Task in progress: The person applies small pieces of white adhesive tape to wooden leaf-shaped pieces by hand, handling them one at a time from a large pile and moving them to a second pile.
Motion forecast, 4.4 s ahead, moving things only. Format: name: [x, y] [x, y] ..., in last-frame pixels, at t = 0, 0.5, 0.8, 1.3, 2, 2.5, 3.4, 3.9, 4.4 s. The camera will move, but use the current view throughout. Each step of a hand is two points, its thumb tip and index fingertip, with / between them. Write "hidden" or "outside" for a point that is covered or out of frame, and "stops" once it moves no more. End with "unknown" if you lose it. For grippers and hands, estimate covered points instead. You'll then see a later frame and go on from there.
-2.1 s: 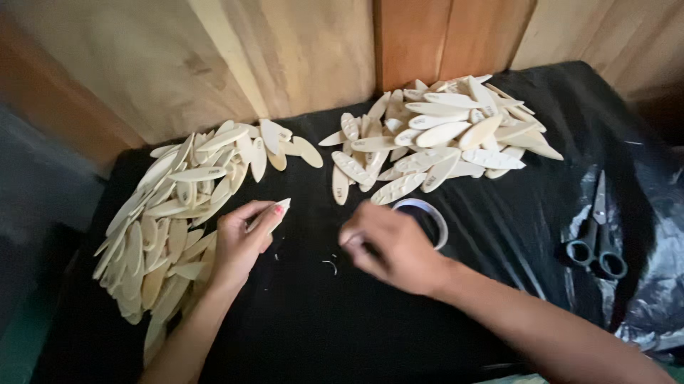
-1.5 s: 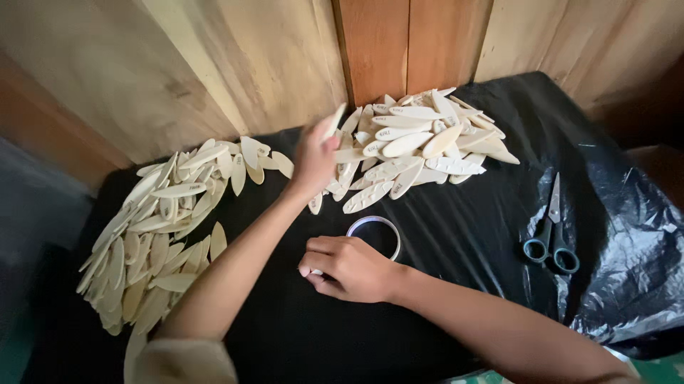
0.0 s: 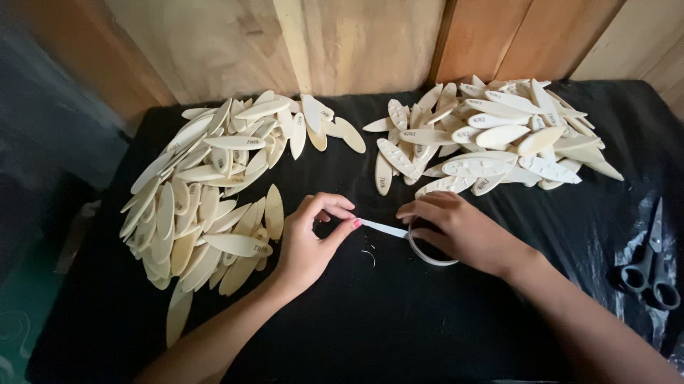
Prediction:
roll of white adhesive tape: [436, 239] [490, 197] [577, 225] [549, 232] stops
leaf-shaped wooden piece: hidden hidden hidden hidden [242, 170] [250, 178] [356, 231] [390, 253] [388, 229]
left hand: [358, 219]/[351, 209] [367, 238]/[353, 249] [384, 256]/[382, 245] [363, 230]/[366, 220] [254, 164]/[252, 149] [268, 174]/[265, 169] [372, 232]/[366, 220] [380, 267]/[390, 250] [375, 258]/[388, 221]
right hand: [413, 233]/[402, 222] [512, 172]/[500, 144] [600, 224]/[612, 208] [387, 241]/[385, 230] [407, 231]/[410, 225] [400, 237]/[399, 234] [397, 237]/[390, 236] [406, 222]/[413, 210] [396, 249]/[403, 250]

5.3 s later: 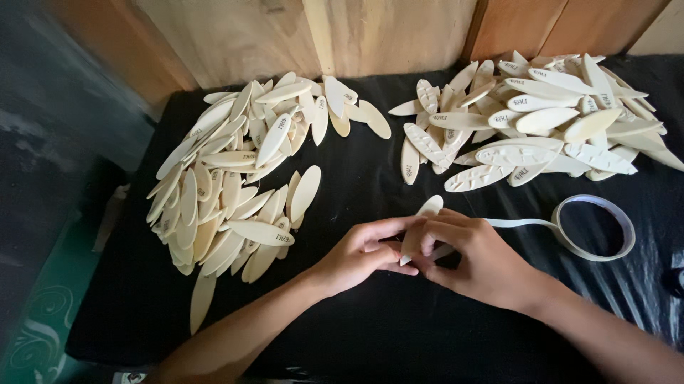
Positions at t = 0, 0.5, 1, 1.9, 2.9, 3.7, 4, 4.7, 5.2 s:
right hand: [422, 266]/[427, 261] [424, 258]/[435, 254] [422, 253]/[428, 251] [418, 251]/[427, 251] [420, 252]/[427, 251] [419, 258]/[425, 256] [412, 262]/[415, 258] [415, 245]/[425, 247] [418, 249]/[427, 249]

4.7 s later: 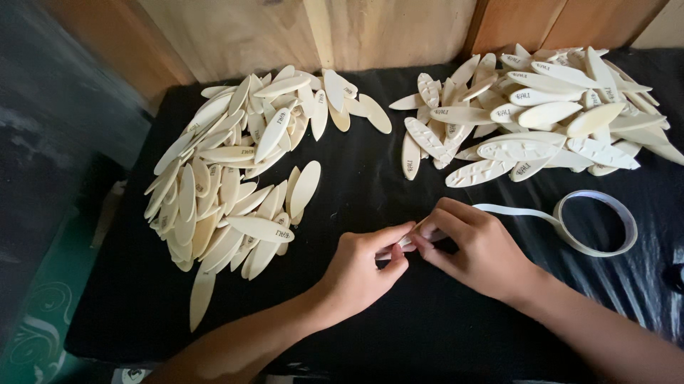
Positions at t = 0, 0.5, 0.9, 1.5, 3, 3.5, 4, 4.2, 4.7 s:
leaf-shaped wooden piece: [418, 233] [416, 235] [420, 226] [422, 217] [424, 219] [421, 221] [410, 241] [410, 234] [406, 234]
left hand: [398, 247]/[417, 219] [405, 251]/[421, 227] [398, 239]/[413, 223] [395, 235]/[410, 219] [402, 240]/[416, 220] [400, 240]/[416, 224] [411, 253]/[404, 243] [408, 249]/[399, 244] [405, 243]/[395, 242]
right hand: [415, 240]/[425, 242] [418, 244]/[427, 244] [415, 238]/[420, 237] [419, 227]/[426, 232] [422, 227]/[427, 236] [420, 226]/[431, 229] [412, 244]/[418, 237] [415, 243]/[419, 235] [420, 235]/[426, 231]

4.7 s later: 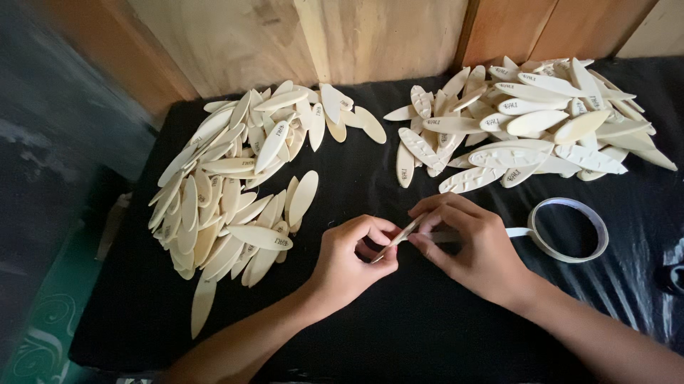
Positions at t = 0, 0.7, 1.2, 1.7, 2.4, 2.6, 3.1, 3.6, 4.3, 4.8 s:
leaf-shaped wooden piece: [399, 239] [402, 247] [391, 243] [389, 243] [390, 247] [382, 251] [384, 249] [383, 251] [380, 251] [380, 260]
left hand: [398, 248]/[388, 247] [411, 258]/[392, 256] [391, 242]/[385, 232] [394, 244]/[391, 239] [407, 248]/[405, 237] [397, 241]/[402, 236] [394, 242]/[396, 242] [398, 244]/[397, 241] [399, 245]/[402, 240] [400, 255]/[404, 252]
right hand: [411, 239]/[418, 235] [409, 241]/[413, 239] [415, 235]/[421, 235] [415, 233]/[421, 237] [408, 246]/[417, 247] [410, 242]/[415, 243] [415, 241]/[416, 244] [414, 241]/[418, 246] [411, 246]/[406, 227] [410, 259]/[407, 250]

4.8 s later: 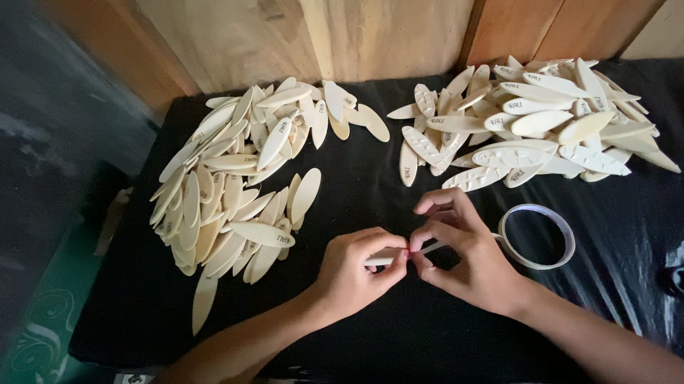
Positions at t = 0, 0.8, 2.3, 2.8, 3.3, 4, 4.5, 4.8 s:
leaf-shaped wooden piece: [383, 259] [361, 219] [365, 233] [360, 234] [375, 224] [416, 207] [424, 208] [426, 221]
left hand: [403, 254]/[408, 251] [371, 204]/[375, 200] [400, 236]/[394, 220] [388, 226]/[391, 226] [372, 211]/[384, 200] [401, 245]/[408, 214] [402, 246]/[408, 213] [403, 247]/[413, 217]
right hand: [413, 258]/[411, 249] [414, 241]/[413, 234] [416, 246]/[408, 223] [416, 237]/[417, 238] [428, 228]/[417, 220] [425, 230]/[417, 228] [418, 241]/[414, 238] [418, 238]/[416, 230]

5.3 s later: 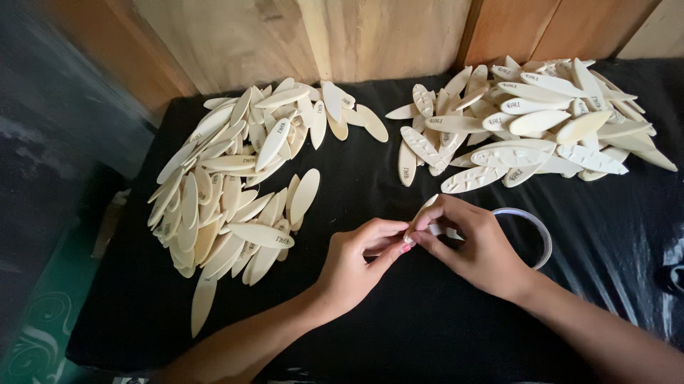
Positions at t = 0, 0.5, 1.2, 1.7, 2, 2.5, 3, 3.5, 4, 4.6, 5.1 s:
leaf-shaped wooden piece: [422, 219] [423, 220] [423, 221] [422, 220] [422, 215] [423, 220] [422, 223] [409, 235] [406, 236] [401, 247] [389, 241]
left hand: [406, 247]/[411, 226] [407, 249]/[410, 227] [407, 251]/[410, 229] [408, 250]/[410, 236] [404, 243]/[402, 237] [402, 241]/[398, 242] [405, 246]/[400, 248] [402, 248]/[396, 236] [400, 245]/[396, 241] [407, 252]/[405, 237] [393, 237]/[398, 234]

